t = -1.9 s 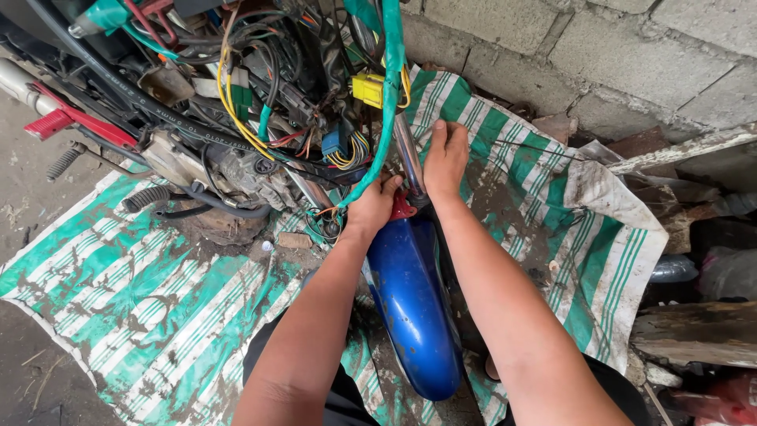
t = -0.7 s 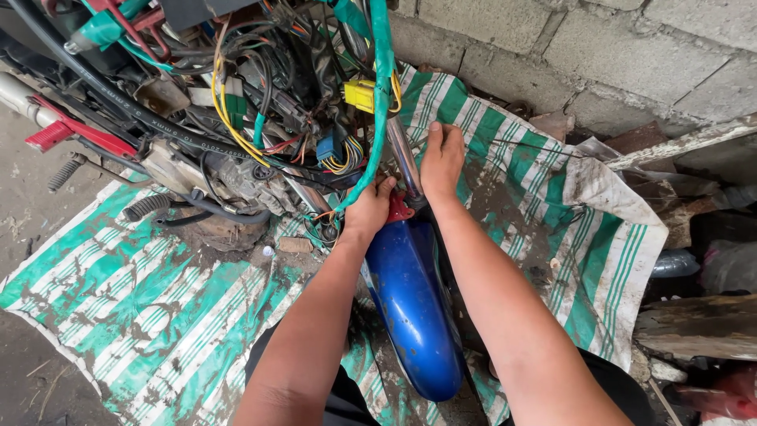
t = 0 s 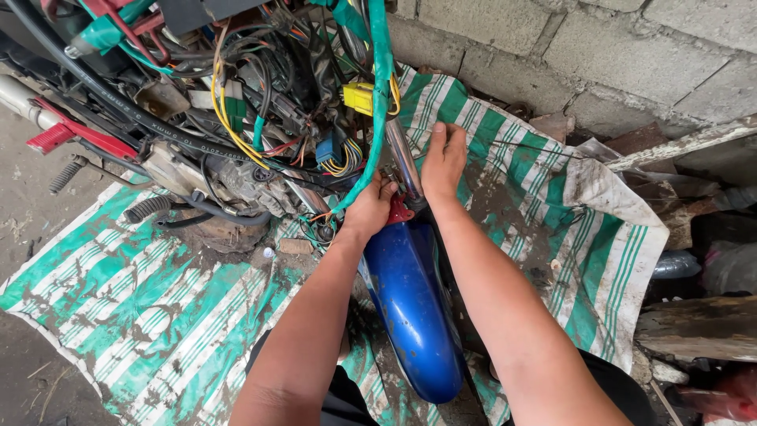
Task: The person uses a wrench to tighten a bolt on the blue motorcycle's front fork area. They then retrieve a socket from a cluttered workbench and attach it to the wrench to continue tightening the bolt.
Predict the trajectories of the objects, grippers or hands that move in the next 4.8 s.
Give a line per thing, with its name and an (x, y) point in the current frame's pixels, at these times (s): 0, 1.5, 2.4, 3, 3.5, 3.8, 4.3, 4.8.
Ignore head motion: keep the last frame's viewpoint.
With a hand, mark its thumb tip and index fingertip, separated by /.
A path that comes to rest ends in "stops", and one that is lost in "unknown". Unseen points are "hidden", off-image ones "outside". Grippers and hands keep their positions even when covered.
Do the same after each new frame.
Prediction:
right hand: (444, 123)/(440, 129) (454, 127)/(448, 127) (499, 284)/(497, 290) (488, 282)/(487, 292) (485, 289)/(483, 303) (484, 291)/(485, 307) stops

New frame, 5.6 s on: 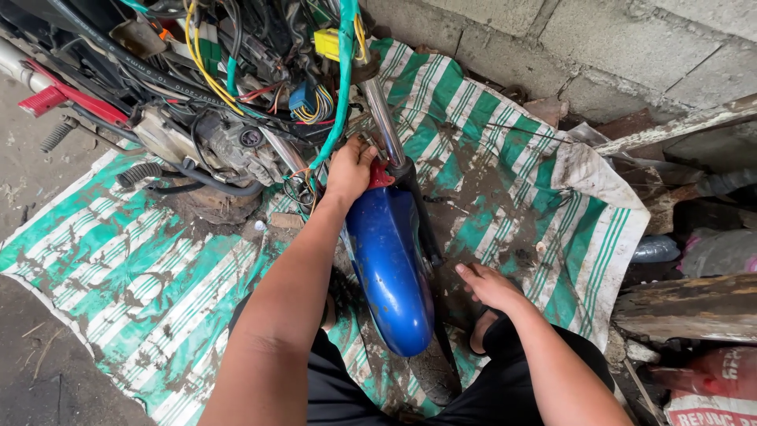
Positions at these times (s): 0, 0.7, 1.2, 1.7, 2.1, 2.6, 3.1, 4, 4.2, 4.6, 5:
right hand: (459, 264)/(462, 281) (460, 266)/(464, 281) (455, 270)/(475, 272) (455, 272)/(475, 273) (455, 273)/(474, 274) (454, 273)/(472, 274) (455, 275)/(473, 276) (453, 275)/(471, 275) (454, 276)/(472, 275) (452, 279)/(469, 276) (452, 283)/(465, 280)

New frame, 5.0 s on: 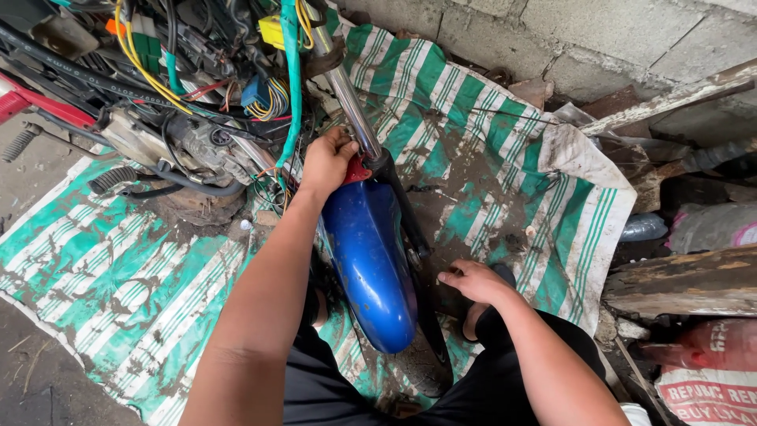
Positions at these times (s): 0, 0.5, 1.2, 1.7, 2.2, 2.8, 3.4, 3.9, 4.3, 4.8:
small metal wrench: (337, 118) (333, 131) (337, 136) (336, 125) (337, 118) (335, 128) (338, 115) (338, 115) (334, 129) (338, 141)

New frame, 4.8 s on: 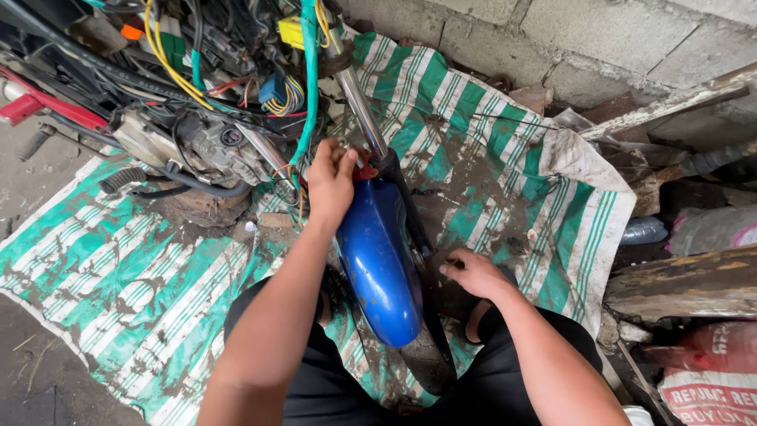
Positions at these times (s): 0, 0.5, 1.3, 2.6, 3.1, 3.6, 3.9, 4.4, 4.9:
small metal wrench: (343, 142) (456, 250) (460, 258) (459, 264) (458, 267) (457, 268) (458, 268) (459, 270) (483, 273)
left hand: (352, 153)/(346, 145) (473, 288)/(468, 272) (364, 152)/(361, 153) (366, 146)/(362, 146) (366, 146)/(366, 145) (367, 146)/(370, 142) (368, 153)/(368, 152) (363, 138)/(362, 142) (420, 267)/(422, 253)
right hand: (440, 269)/(450, 258) (492, 273)/(442, 236) (448, 245)/(445, 245) (443, 248)/(443, 248) (441, 250)/(443, 249) (441, 254)/(446, 252) (440, 256)/(442, 256) (441, 255)/(455, 250) (449, 289)/(458, 277)

